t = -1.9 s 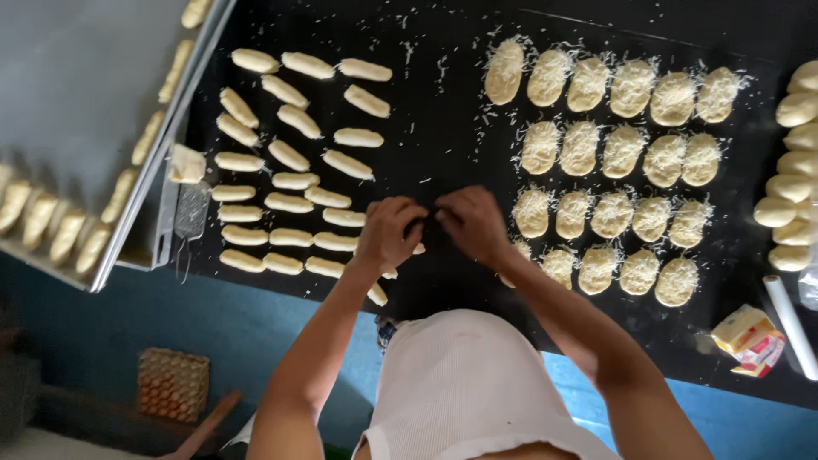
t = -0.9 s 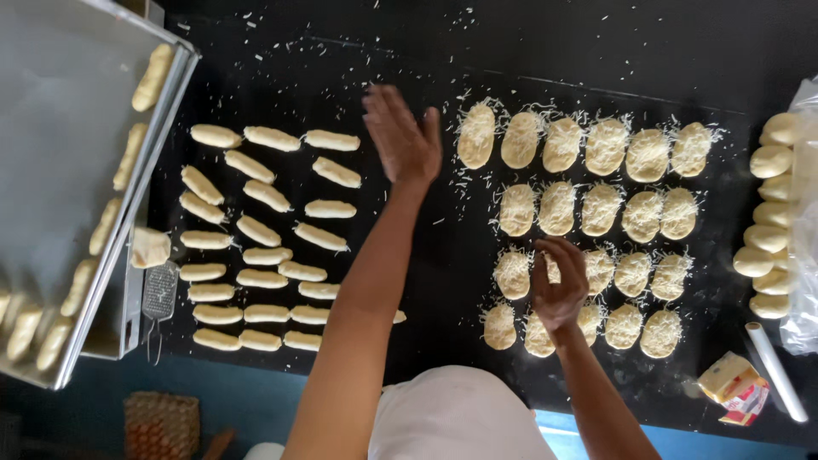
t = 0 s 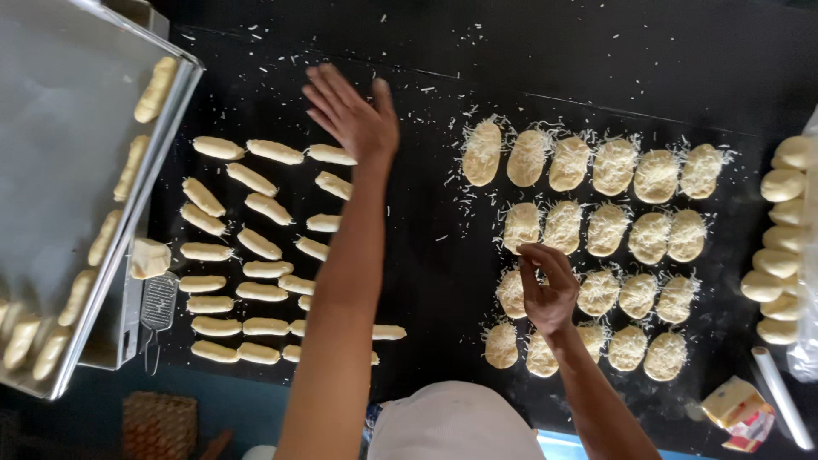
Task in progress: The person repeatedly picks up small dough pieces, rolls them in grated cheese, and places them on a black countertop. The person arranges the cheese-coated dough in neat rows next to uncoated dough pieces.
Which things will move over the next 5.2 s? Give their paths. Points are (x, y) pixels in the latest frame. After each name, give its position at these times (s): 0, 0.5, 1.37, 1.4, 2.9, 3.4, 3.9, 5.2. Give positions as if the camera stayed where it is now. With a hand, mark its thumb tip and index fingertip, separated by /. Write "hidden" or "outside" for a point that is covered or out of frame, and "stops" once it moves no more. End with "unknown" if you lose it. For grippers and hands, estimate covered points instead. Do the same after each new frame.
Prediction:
bunch of grated cheese shreds: (455, 147) (461, 145) (461, 149) (461, 150) (434, 158) (466, 153) (481, 142) hidden
left hand: (377, 78)/(320, 67) (457, 112)/(432, 79) (457, 169)/(466, 144) (455, 173)/(463, 149) (433, 162)/(436, 129) (397, 199)/(401, 174) (453, 163)/(440, 125) (475, 171)/(472, 168)
right hand: (524, 258)/(521, 251) (529, 264)/(526, 256) (513, 272)/(500, 266) (510, 273)/(497, 268) (447, 186)/(433, 156) (444, 167)/(443, 155) (480, 140)/(472, 145) (492, 149)/(486, 150)

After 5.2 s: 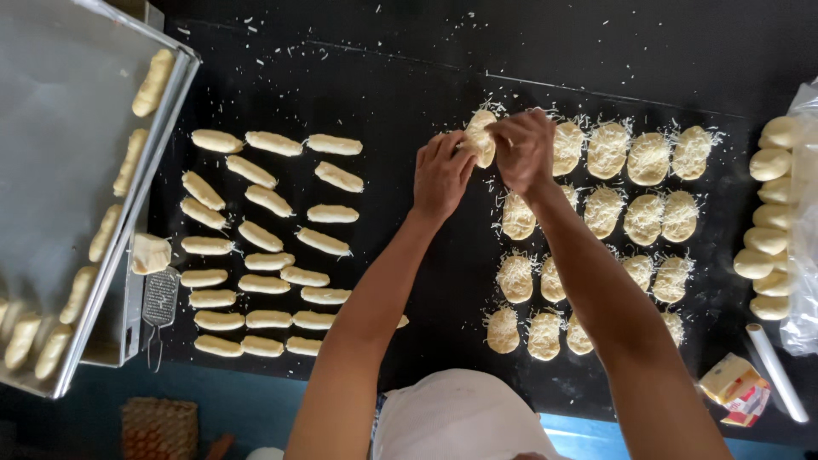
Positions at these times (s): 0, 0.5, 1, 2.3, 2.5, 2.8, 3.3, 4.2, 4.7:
cheese-topped dough piece: (481, 137) (484, 132) (481, 145) (475, 163) (476, 165) (477, 167) (473, 175) (465, 212) (450, 233)
left hand: (476, 157)/(473, 153) (474, 152)/(478, 139) (458, 194)/(470, 175) (477, 119)/(480, 120) (467, 159)/(476, 152) (469, 143)/(479, 122) (452, 179)/(461, 178) (460, 220)/(469, 199) (443, 240)/(444, 218)
right hand: (492, 135)/(486, 136) (489, 153)/(487, 144) (486, 192)/(481, 179) (496, 125)/(487, 117) (491, 165)/(478, 156) (499, 146)/(490, 131) (492, 181)/(483, 180) (472, 221)/(468, 184) (451, 239)/(445, 205)

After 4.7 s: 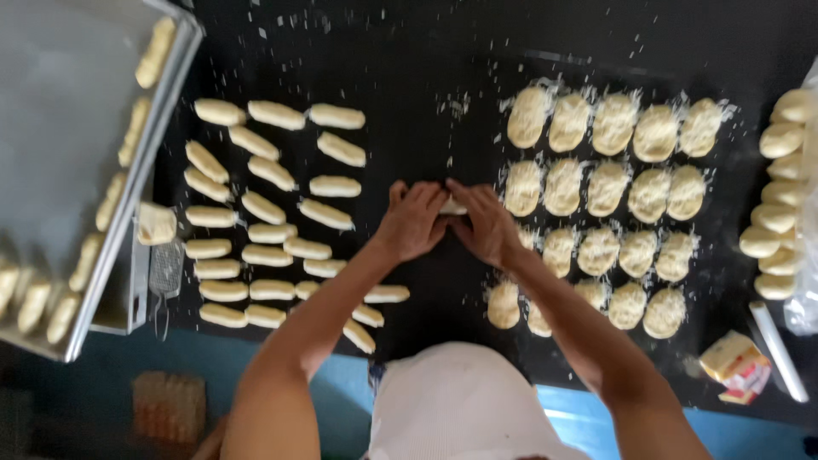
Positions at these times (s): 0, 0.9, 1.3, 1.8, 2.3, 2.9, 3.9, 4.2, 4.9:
cheese-topped dough piece: (452, 207) (440, 214) (422, 166) (390, 242) (412, 254) (392, 252) stops
cheese-topped dough piece: (504, 304) (504, 304) (504, 304) (504, 304) (504, 304) (504, 304) (504, 306) (505, 321) (502, 321)
left hand: (445, 214)/(447, 191) (397, 199)/(398, 183) (395, 158)/(395, 135) (371, 246)/(377, 236) (426, 267)/(425, 256) (467, 339)/(466, 323) (507, 348)/(514, 345) (496, 376)/(500, 371) (495, 397)/(504, 381)
right hand: (453, 212)/(447, 177) (399, 251)/(417, 204) (428, 129)/(445, 89) (403, 253)/(399, 245) (533, 261)/(532, 269) (527, 328)/(528, 318) (521, 346)/(518, 341) (521, 374)/(514, 368) (516, 396)/(508, 380)

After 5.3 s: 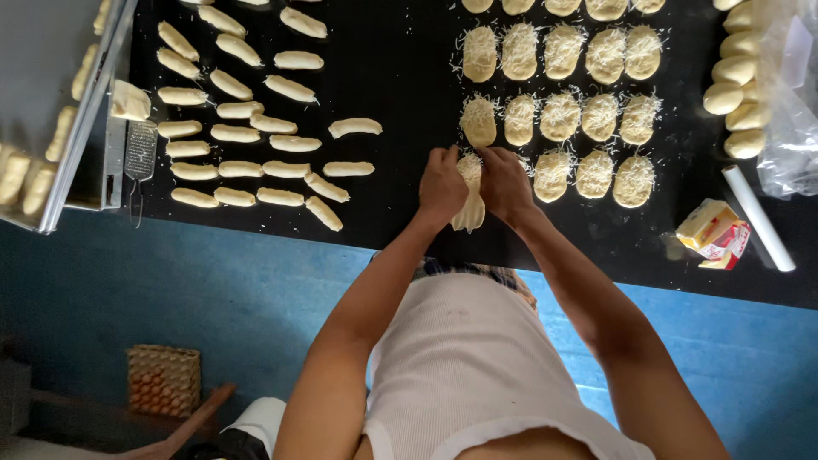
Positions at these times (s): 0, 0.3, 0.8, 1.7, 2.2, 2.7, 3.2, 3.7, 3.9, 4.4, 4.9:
cheese-topped dough piece: (469, 192) (467, 197) (467, 201) (468, 212) (469, 217) (451, 190) (444, 207) (386, 121) (357, 89) stops
left hand: (456, 168)/(455, 145) (459, 168)/(462, 160) (458, 209)/(461, 195) (459, 204)/(467, 195) (463, 208)/(472, 187) (433, 193)/(442, 180) (433, 212)/(436, 190) (371, 116)/(377, 104) (366, 91)/(361, 69) (484, 123)/(480, 128) (456, 149)/(464, 147)
right hand: (485, 165)/(478, 149) (476, 160)/(471, 157) (481, 211)/(466, 192) (479, 199)/(475, 193) (472, 209)/(471, 185) (456, 192)/(451, 153) (441, 208)/(435, 173) (467, 179)/(470, 152) (490, 173)/(488, 156) (484, 151)/(492, 129) (482, 159)/(476, 147)

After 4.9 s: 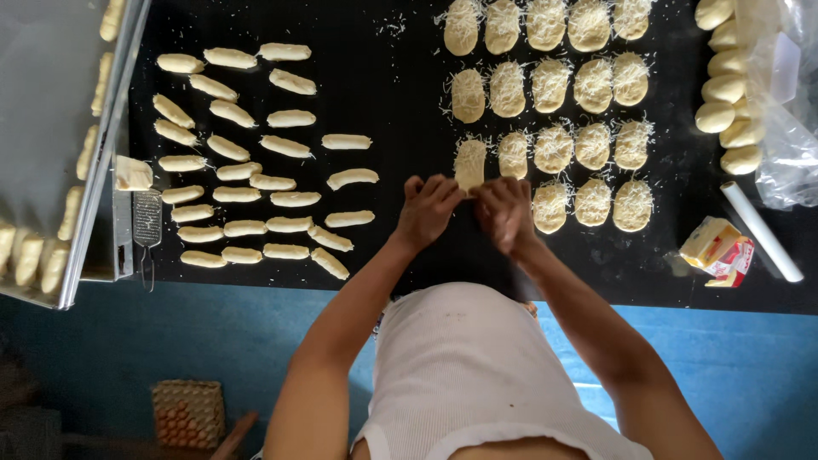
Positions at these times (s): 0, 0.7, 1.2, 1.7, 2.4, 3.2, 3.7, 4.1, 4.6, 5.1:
cheese-topped dough piece: (469, 166) (469, 178) (465, 188) (466, 190) (466, 202) (459, 203) (442, 194) (443, 218) (337, 110) (341, 113)
left hand: (452, 196)/(460, 195) (457, 144)/(460, 118) (460, 159)/(462, 160) (455, 169)/(463, 167) (460, 219)/(465, 210) (443, 214)/(458, 182) (433, 193)/(439, 177) (429, 227)/(432, 197) (370, 115)/(378, 100) (452, 215)/(453, 204)
right hand: (479, 202)/(472, 192) (487, 150)/(482, 121) (475, 158)/(466, 152) (476, 171)/(471, 166) (472, 217)/(470, 216) (460, 210)/(463, 167) (445, 195)/(439, 163) (439, 223)/(432, 185) (476, 177)/(474, 161) (506, 172)/(503, 162)

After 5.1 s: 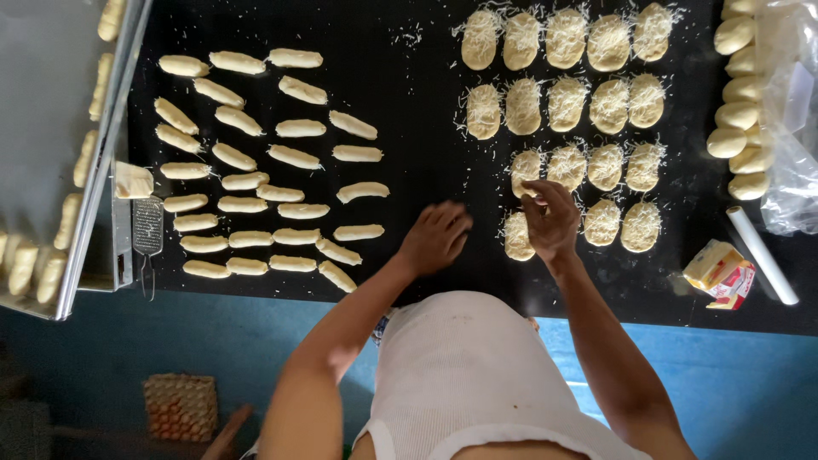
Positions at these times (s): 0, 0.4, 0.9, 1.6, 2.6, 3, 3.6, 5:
cheese-topped dough piece: (483, 111) (483, 111) (483, 103) (481, 125) (479, 134) (480, 141) (478, 151) (455, 172)
left hand: (466, 236)/(468, 224) (484, 138)/(479, 133) (484, 118)/(483, 102) (473, 175)/(479, 151) (473, 85)/(475, 86) (470, 130)/(469, 126) (462, 162)/(475, 150) (448, 174)/(454, 161)
right hand: (523, 196)/(521, 186) (497, 158)/(496, 146) (494, 118)/(489, 108) (490, 179)/(485, 154) (494, 85)/(487, 79) (505, 141)/(491, 129) (500, 157)/(491, 154) (470, 168)/(474, 139)

